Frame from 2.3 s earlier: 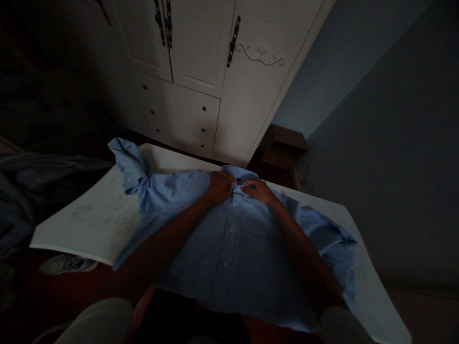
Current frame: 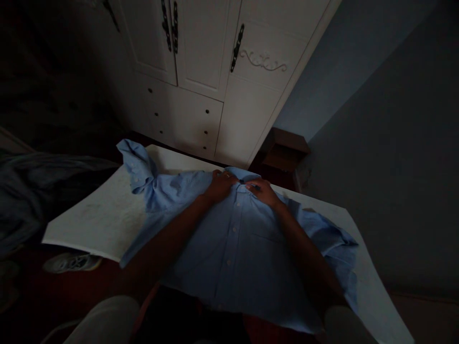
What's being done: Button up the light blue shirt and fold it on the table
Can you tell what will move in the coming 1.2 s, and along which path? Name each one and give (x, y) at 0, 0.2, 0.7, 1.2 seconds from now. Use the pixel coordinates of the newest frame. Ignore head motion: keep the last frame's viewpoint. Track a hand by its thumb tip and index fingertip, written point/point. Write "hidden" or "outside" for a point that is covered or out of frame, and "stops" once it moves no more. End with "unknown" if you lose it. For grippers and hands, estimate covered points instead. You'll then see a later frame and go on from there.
left hand: (229, 185)/(239, 183) (233, 179)/(237, 179) (237, 172)/(232, 168) (198, 170)/(190, 173)
right hand: (244, 186)/(242, 186) (247, 182)/(247, 185) (249, 176)/(250, 178) (277, 200)/(279, 192)

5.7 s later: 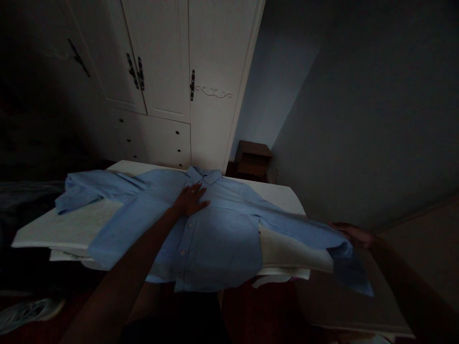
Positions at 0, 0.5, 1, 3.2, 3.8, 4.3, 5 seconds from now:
left hand: (208, 202)/(205, 189) (208, 202)/(205, 189) (209, 201)/(207, 190) (178, 177)/(177, 179) (178, 170)/(177, 170) (176, 174)/(175, 175) (154, 169)/(150, 175)
right hand: (328, 220)/(332, 227) (334, 235)/(343, 240) (327, 212)/(328, 217) (237, 182)/(236, 184) (237, 182)/(237, 184) (233, 181)/(234, 182) (229, 179)/(227, 180)

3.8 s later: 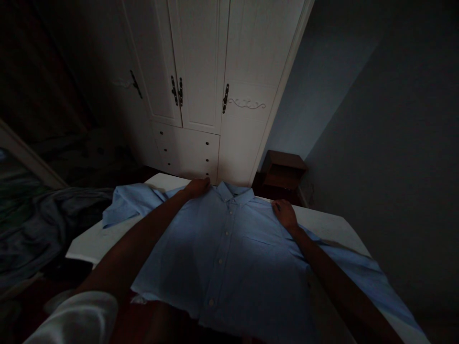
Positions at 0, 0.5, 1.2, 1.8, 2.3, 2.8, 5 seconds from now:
left hand: (209, 185)/(208, 185) (207, 190)/(206, 190) (187, 183)/(182, 188) (174, 186)/(174, 187) (205, 193)/(205, 195) (202, 185)/(204, 184) (203, 181)/(199, 185)
right hand: (273, 204)/(272, 205) (268, 202)/(268, 203) (263, 198)/(260, 199) (262, 197)/(261, 199) (262, 197)/(261, 199) (262, 197)/(261, 199) (236, 191)/(235, 192)

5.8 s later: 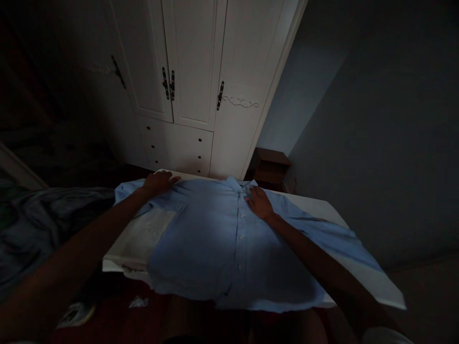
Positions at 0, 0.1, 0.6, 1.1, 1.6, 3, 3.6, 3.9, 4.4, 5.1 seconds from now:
left hand: (180, 178)/(173, 179) (179, 185)/(172, 178) (157, 198)/(141, 192) (222, 223)/(216, 204) (241, 225)/(241, 209) (247, 230)/(240, 211) stops
right hand: (247, 198)/(249, 190) (257, 205)/(261, 195) (297, 238)/(298, 226) (296, 237)/(298, 226) (296, 244)/(299, 231) (322, 275)/(314, 264) (382, 263)/(372, 245) (357, 245)/(348, 235) (363, 251)/(353, 246) (364, 246)/(352, 241)

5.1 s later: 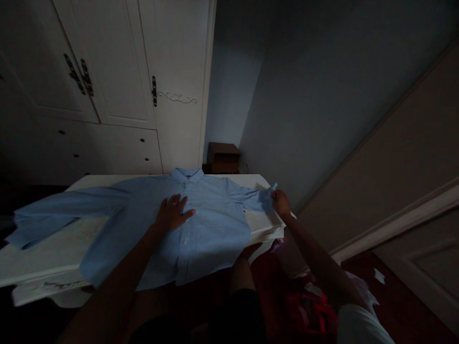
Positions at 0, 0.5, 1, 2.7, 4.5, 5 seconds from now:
left hand: (192, 212)/(186, 198) (192, 211)/(186, 198) (191, 211)/(185, 198) (132, 242)/(146, 236) (143, 290)/(141, 285) (192, 212)/(191, 214)
right hand: (274, 197)/(269, 197) (248, 202)/(247, 197) unknown

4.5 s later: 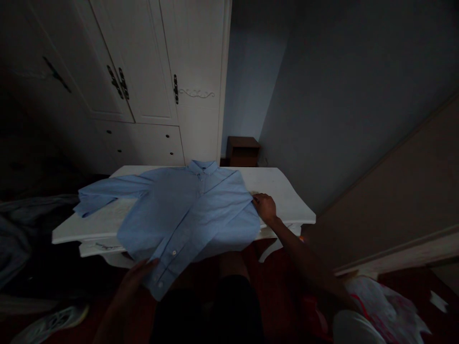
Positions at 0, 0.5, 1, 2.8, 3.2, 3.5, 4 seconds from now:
left hand: (161, 260)/(160, 257) (202, 199)/(201, 201) (240, 172)/(237, 170) (237, 170)/(240, 170) stops

